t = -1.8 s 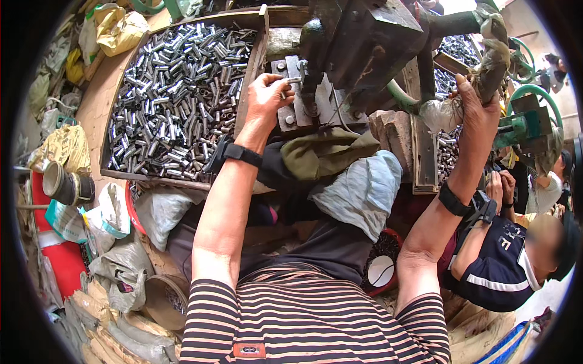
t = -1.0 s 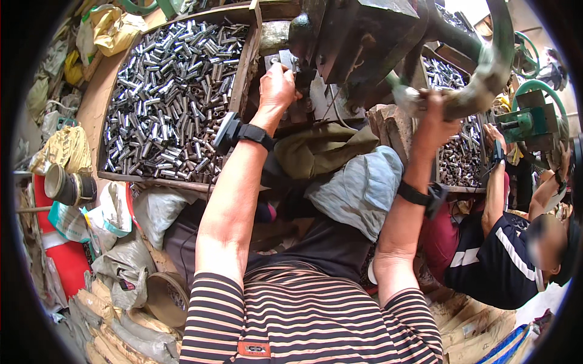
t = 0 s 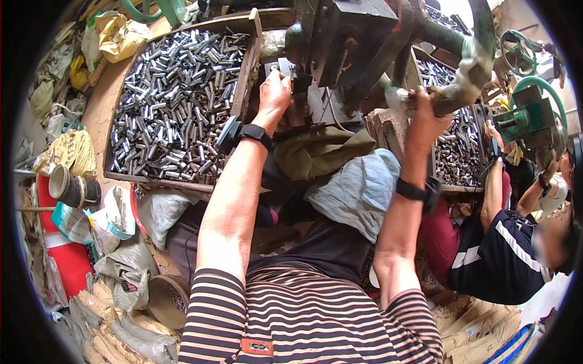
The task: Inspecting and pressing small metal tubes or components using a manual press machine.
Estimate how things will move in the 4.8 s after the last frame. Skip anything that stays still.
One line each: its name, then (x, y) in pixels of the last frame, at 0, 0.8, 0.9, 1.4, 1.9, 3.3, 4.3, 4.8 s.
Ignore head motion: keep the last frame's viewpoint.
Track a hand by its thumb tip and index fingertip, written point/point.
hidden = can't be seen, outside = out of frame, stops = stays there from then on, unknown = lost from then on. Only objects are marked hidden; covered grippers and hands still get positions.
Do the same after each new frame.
green press handwheel with cloth-wrapped rim: (451, 41) (453, 30) (446, 42) (449, 16) (434, 26) (427, 70) stops
left hand: (288, 77)/(284, 80) (292, 78)/(292, 82) (291, 78)/(287, 82) (281, 75)/(278, 78) (295, 76)/(293, 84) (190, 185)/(184, 176) unknown
right hand: (425, 87)/(431, 86) (438, 81)/(440, 81) (416, 85)/(418, 86) (446, 69)/(445, 73) (429, 88)/(430, 87) (274, 136)/(277, 132) (278, 227)/(282, 220) (273, 224)/(275, 217)

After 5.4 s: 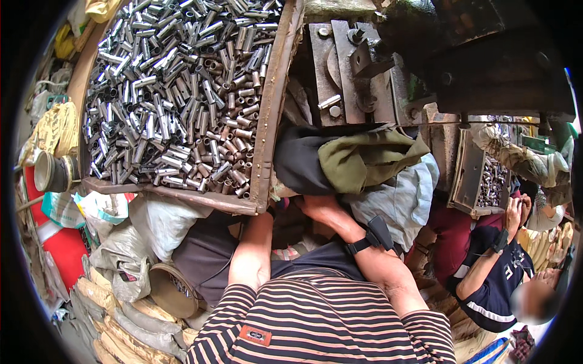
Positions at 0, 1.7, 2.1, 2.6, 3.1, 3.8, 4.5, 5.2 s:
right hand: (296, 196)/(296, 179) (296, 181)/(300, 163) (291, 180)/(295, 164) stops

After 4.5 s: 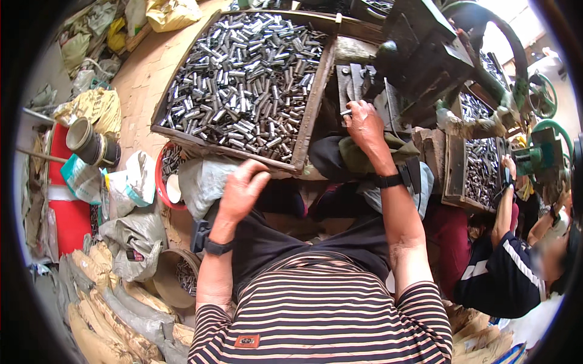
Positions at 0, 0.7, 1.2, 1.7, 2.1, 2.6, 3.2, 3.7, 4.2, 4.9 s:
small steel tube: hidden hidden hidden hidden (251, 130) (290, 140) (306, 140) (301, 146) (306, 149) (307, 177)
left hand: (267, 175)/(266, 172) (243, 140)/(242, 136) (265, 128)/(261, 123) (257, 124)/(251, 124) (243, 127)/(246, 122) (279, 138)/(281, 135) (295, 148)/(297, 138) (287, 143)/(294, 140) (293, 151)/(296, 145) (305, 176)/(308, 169)
right hand: (348, 115)/(351, 108) (340, 108)/(345, 105) (295, 126)/(297, 122) (272, 133)/(281, 124) (277, 128)/(280, 121) (306, 144)/(306, 136) (321, 137)/(320, 137) (315, 143)/(314, 144) (320, 146)/(319, 148) (316, 171)/(314, 173)

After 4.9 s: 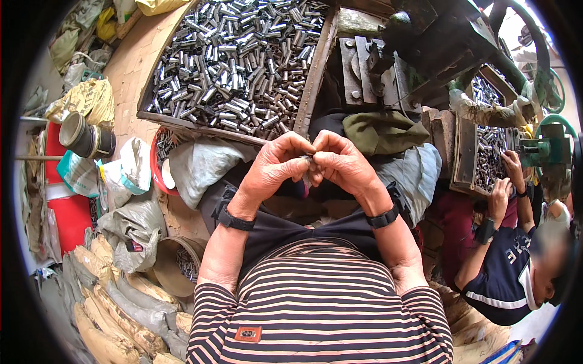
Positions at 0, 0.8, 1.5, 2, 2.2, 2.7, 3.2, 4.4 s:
small steel tube: hidden hidden (287, 113) (302, 117) (300, 115) (300, 127) (268, 115) hidden
left hand: (308, 160)/(311, 152) (258, 111)/(257, 110) (276, 113)/(280, 109) (283, 112)/(287, 109) (281, 112)/(284, 108) (290, 124)/(291, 121) (250, 107)/(262, 107) (294, 97)/(284, 90)
right hand: (320, 154)/(318, 156) (276, 120)/(275, 118) (297, 114)/(294, 112) (313, 111)/(311, 118) (315, 110)/(312, 117) (314, 121)/(311, 127) (311, 93)/(313, 93) (328, 87)/(328, 81)

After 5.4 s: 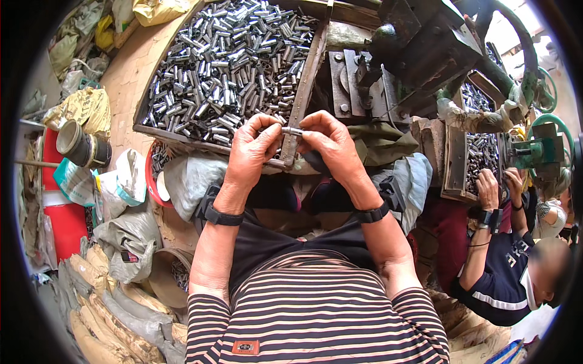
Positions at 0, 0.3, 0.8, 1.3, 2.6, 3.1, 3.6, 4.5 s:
small steel tube: (292, 131) (289, 130) (297, 131) (300, 149) (301, 158) (306, 149) (313, 177) (306, 159)
left hand: (277, 127)/(280, 125) (278, 126)/(279, 125) (283, 133)/(283, 128) (293, 150)/(295, 140) (291, 159)/(293, 154) (297, 148)/(299, 145) (305, 177)/(307, 169) (297, 153)/(298, 154)
right hand: (305, 132)/(302, 126) (300, 143)/(294, 133) (313, 126)/(314, 127) (310, 146)/(312, 146) (308, 157)/(307, 156) (313, 153)/(313, 149) (326, 180)/(321, 176) (315, 164)/(317, 162)

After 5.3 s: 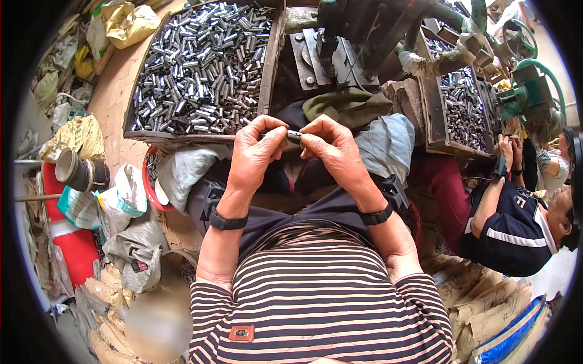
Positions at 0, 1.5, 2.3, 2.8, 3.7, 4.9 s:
small steel tube: (293, 135) (305, 141) (305, 144) (306, 148) (279, 138) (239, 131)
left hand: (282, 128)/(285, 130) (295, 134)/(295, 154) (298, 141)/(293, 153) (299, 145)/(292, 153) (259, 124)/(276, 129) (227, 120)/(235, 114)
right hand: (304, 136)/(303, 137) (314, 141)/(313, 143) (313, 143)/(313, 145) (312, 145)/(312, 147) (294, 147)/(288, 149) (300, 136)/(301, 137)

